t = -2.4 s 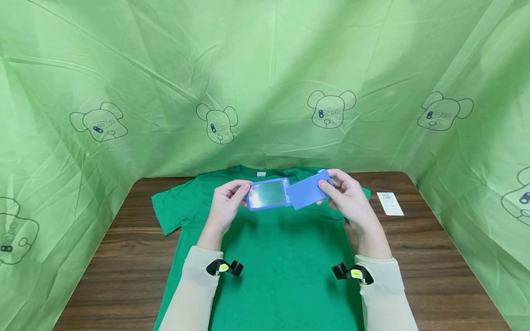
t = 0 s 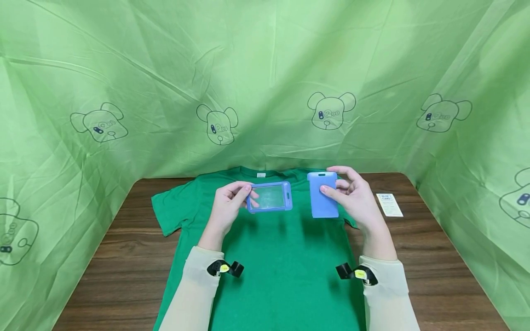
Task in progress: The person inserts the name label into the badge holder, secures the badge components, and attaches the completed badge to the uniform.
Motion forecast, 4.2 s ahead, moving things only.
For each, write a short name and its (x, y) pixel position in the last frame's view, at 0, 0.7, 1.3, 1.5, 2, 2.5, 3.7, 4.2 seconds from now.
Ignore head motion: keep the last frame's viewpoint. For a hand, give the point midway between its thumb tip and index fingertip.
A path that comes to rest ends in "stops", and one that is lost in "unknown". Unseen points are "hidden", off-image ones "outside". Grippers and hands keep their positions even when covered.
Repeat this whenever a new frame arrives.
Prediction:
solid blue badge back cover: (323, 195) (341, 192) (363, 201) (373, 207) (399, 222) (406, 236) (404, 241) (399, 240)
right hand: (324, 179) (344, 176) (365, 186) (375, 193) (400, 209) (407, 225) (403, 229) (401, 222)

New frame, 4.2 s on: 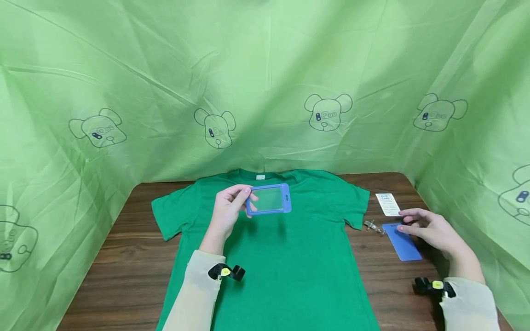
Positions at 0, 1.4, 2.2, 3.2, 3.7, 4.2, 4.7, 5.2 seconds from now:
white printed name label: (388, 204) (388, 204) (385, 205) (382, 187) (359, 181) (341, 185) (336, 194) (319, 194)
right hand: (400, 221) (387, 202) (388, 203) (381, 187) (359, 180) (338, 181) (336, 181) (325, 185)

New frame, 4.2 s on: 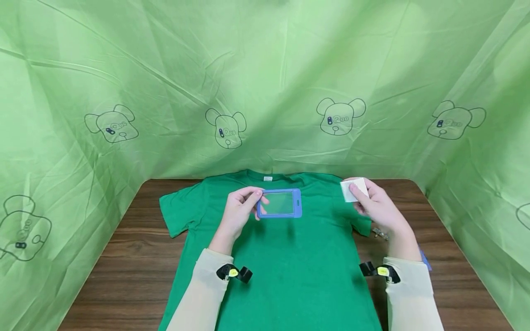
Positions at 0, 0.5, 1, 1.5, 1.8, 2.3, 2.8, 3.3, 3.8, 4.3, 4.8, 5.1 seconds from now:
white printed name label: (354, 189) (348, 200) (330, 198) (324, 204) (323, 203) (310, 200) (306, 200) (303, 202) (296, 205) (290, 207) stops
left hand: (262, 193) (263, 193) (262, 193) (263, 194) (263, 194) (265, 194) (265, 194) (266, 194) (269, 195) (271, 196) (276, 199) (276, 199)
right hand: (348, 186) (346, 185) (334, 190) (327, 195) (333, 195) (321, 197) (316, 198) (313, 200) (307, 204) (299, 205) stops

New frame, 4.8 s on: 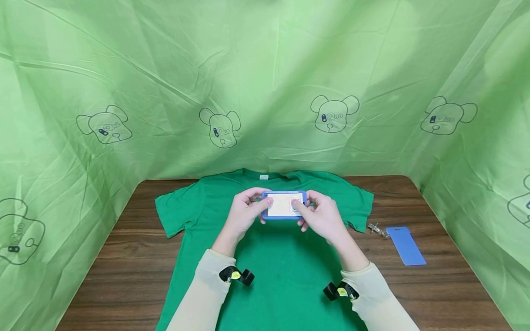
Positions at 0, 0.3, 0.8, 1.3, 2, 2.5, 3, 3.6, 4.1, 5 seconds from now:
solid blue badge back cover: (406, 246) (406, 246) (406, 246) (406, 246) (406, 246) (406, 246) (406, 246) (406, 246) (407, 245) (401, 228)
right hand: (295, 206) (293, 205) (295, 206) (296, 206) (298, 207) (307, 202) (348, 195) (401, 215) (404, 232) (398, 218)

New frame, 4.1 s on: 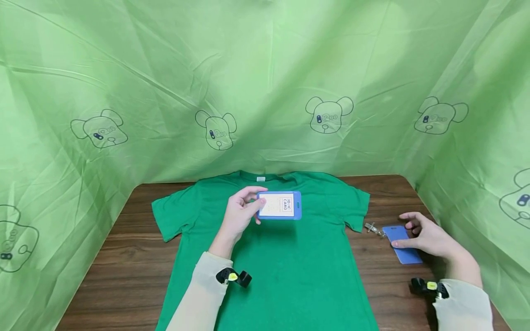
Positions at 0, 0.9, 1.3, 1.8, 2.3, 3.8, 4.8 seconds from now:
solid blue badge back cover: (402, 244) (396, 227) (396, 226) (396, 227) (397, 228) (359, 198) (331, 207)
right hand: (399, 231) (393, 216) (391, 218) (393, 219) (393, 219) (369, 188) (342, 203)

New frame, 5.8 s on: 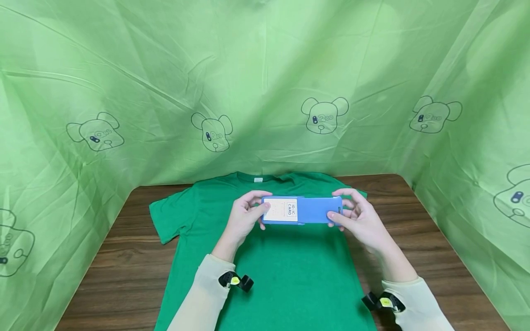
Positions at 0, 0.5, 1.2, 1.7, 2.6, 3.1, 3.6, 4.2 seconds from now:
blue badge frame with clear window: (283, 211) (284, 210) (287, 211) (288, 213) (291, 214) (292, 214) (289, 211) (277, 199)
solid blue badge back cover: (320, 210) (319, 210) (318, 211) (316, 214) (312, 215) (312, 215) (308, 212) (296, 197)
white printed name label: (280, 210) (281, 210) (283, 211) (282, 212) (281, 214) (282, 214) (277, 212) (267, 202)
left hand: (269, 200) (269, 200) (272, 202) (274, 203) (277, 205) (278, 205) (271, 201) (258, 194)
right hand: (331, 206) (330, 206) (329, 207) (327, 209) (323, 210) (323, 209) (323, 206) (313, 189)

